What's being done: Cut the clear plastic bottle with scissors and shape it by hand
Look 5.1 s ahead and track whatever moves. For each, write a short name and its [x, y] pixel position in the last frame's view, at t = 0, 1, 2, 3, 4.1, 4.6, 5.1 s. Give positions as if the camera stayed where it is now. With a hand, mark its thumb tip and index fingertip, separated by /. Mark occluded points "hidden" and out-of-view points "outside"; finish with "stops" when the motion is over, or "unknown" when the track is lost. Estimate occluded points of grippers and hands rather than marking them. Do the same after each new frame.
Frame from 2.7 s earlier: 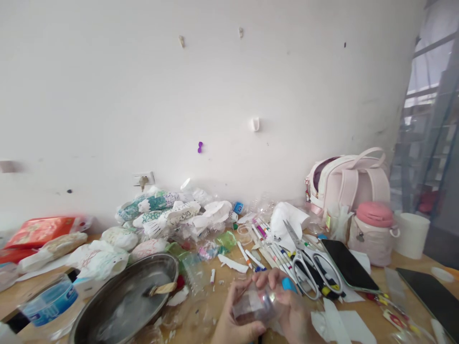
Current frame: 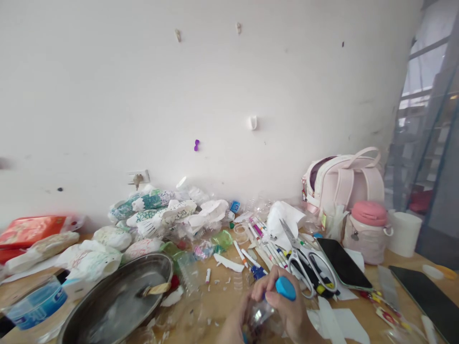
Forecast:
clear plastic bottle with blue cap: [267, 310] [266, 313] [263, 311] [257, 312] [253, 295] [257, 297] [258, 295]
left hand: outside/[257, 292] [244, 309]/[251, 290] [250, 322]/[244, 286] [253, 327]/[247, 286] [245, 299]/[259, 292] [241, 296]/[258, 288] unknown
right hand: [265, 294]/[269, 294] [258, 303]/[257, 298] [260, 305]/[255, 296] [251, 310]/[250, 298] [258, 274]/[251, 270] [259, 272]/[251, 274] [260, 273]/[258, 269]

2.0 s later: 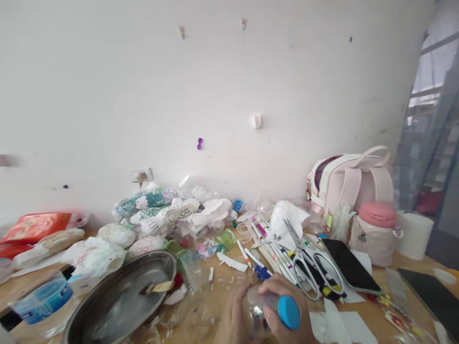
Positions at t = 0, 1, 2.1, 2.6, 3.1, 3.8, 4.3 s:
clear plastic bottle with blue cap: [268, 312] [263, 313] [259, 296] [262, 298] [264, 296] [258, 295] [266, 301]
left hand: [255, 322]/[249, 286] [257, 327]/[252, 286] [250, 299]/[264, 292] [246, 296]/[262, 288] unknown
right hand: [266, 306]/[261, 296] [257, 311]/[256, 298] [263, 275]/[256, 270] [264, 272]/[256, 274] [266, 274]/[263, 269] [260, 283]/[255, 273] [264, 298]/[262, 283]

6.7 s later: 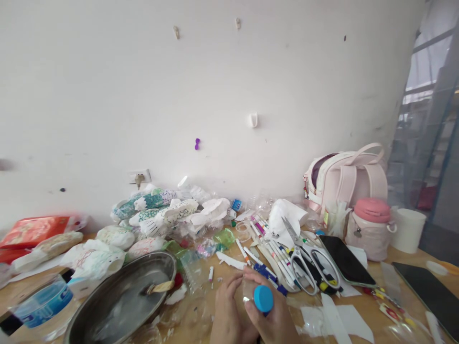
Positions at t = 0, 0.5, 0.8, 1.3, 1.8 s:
clear plastic bottle with blue cap: [255, 303] [239, 290] [241, 302] [248, 290] [247, 289]
left hand: [253, 305]/[240, 280] [235, 298]/[248, 279] [230, 296]/[257, 313] [243, 296]/[253, 279] [242, 295]/[255, 286]
right hand: [245, 301]/[244, 278] [255, 277]/[245, 272] [255, 291]/[235, 281] [252, 280]/[242, 278] [250, 283]/[241, 276]

